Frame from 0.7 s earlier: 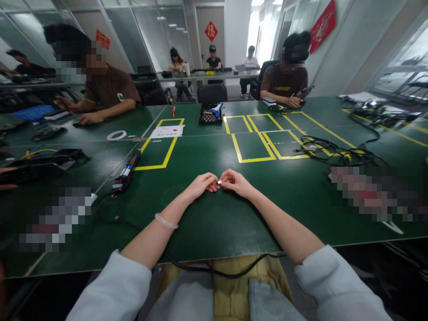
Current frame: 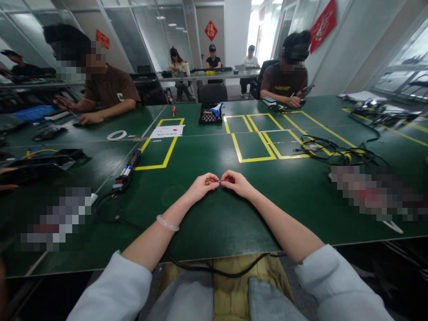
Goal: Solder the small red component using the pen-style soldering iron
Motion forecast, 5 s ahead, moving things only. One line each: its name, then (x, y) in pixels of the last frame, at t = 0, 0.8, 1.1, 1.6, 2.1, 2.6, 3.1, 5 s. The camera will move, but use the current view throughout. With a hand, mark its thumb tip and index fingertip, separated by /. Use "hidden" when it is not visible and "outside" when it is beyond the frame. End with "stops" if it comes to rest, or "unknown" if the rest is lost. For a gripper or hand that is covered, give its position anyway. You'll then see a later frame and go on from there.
black and blue corded soldering iron: (129, 166) (129, 166) (129, 166) (139, 168) (201, 169) (217, 170) (215, 169) (123, 171)
left hand: (220, 185)/(218, 181) (199, 165)/(199, 163) (148, 165)/(142, 164) (143, 173)/(129, 172) (206, 175)/(203, 165) (221, 174)/(218, 166) (227, 179)/(220, 168) unknown

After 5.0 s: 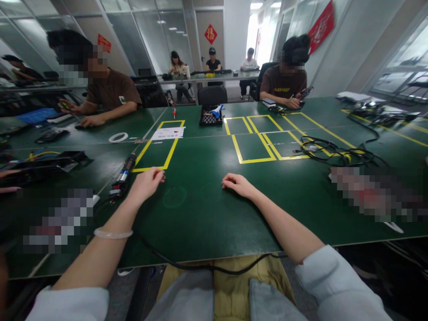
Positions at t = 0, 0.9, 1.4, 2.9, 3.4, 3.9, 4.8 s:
black and blue corded soldering iron: (124, 173) (124, 173) (124, 173) (124, 173) (128, 173) (154, 171) (219, 170)

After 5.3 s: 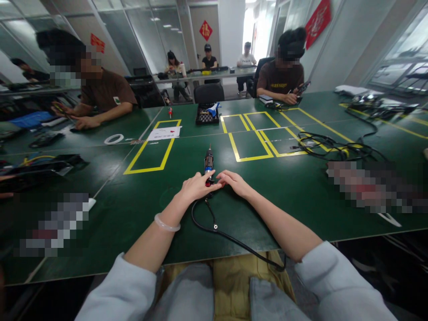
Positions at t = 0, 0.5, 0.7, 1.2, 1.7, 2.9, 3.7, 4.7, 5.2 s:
black and blue corded soldering iron: (209, 169) (190, 168) (167, 167) (131, 166) (127, 167) (127, 167) (127, 167) (127, 167) (132, 166)
left hand: (220, 185)/(213, 170) (194, 187)/(191, 171) (174, 184)/(169, 170) (137, 179)/(126, 168) unknown
right hand: (221, 175)/(217, 180) (222, 175)/(217, 180) (221, 176)/(216, 182) (219, 178)/(216, 183) (216, 180)/(215, 183) (215, 183)/(216, 182) (217, 185)/(215, 181) (218, 183)/(217, 180) unknown

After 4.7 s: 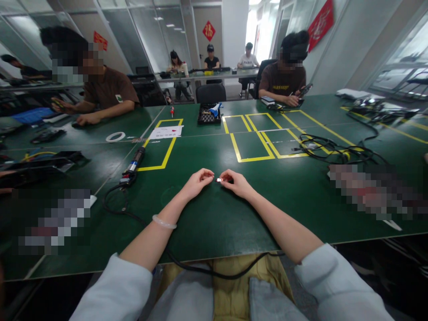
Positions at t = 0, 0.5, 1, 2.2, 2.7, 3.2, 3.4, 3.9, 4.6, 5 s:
black and blue corded soldering iron: (134, 165) (135, 164) (143, 166) (209, 170) (211, 169) (212, 167) (209, 167) (173, 167) (130, 167) (127, 169)
left hand: (213, 178)/(213, 175) (140, 168)/(132, 163) (147, 167)/(143, 164) (214, 177)/(214, 170) (215, 175)/(215, 169) (225, 184)/(217, 170) (218, 185)/(213, 171) unknown

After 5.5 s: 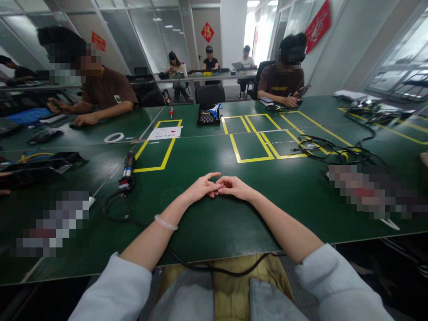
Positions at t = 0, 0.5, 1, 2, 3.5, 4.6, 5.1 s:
black and blue corded soldering iron: (128, 169) (128, 169) (128, 169) (128, 169) (131, 168) (191, 171) (208, 171)
left hand: (222, 184)/(221, 174) (219, 182)/(217, 186) (218, 184)/(216, 184) (219, 186)/(217, 183) (142, 170)/(135, 165) (196, 175)/(193, 165) (215, 176)/(212, 166)

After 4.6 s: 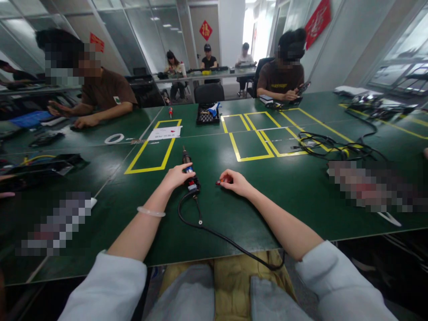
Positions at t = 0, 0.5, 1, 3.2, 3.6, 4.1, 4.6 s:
black and blue corded soldering iron: (189, 170) (207, 170) (208, 171) (124, 174) stops
left hand: (196, 174)/(192, 165) (214, 175)/(211, 165) (215, 174)/(213, 168) unknown

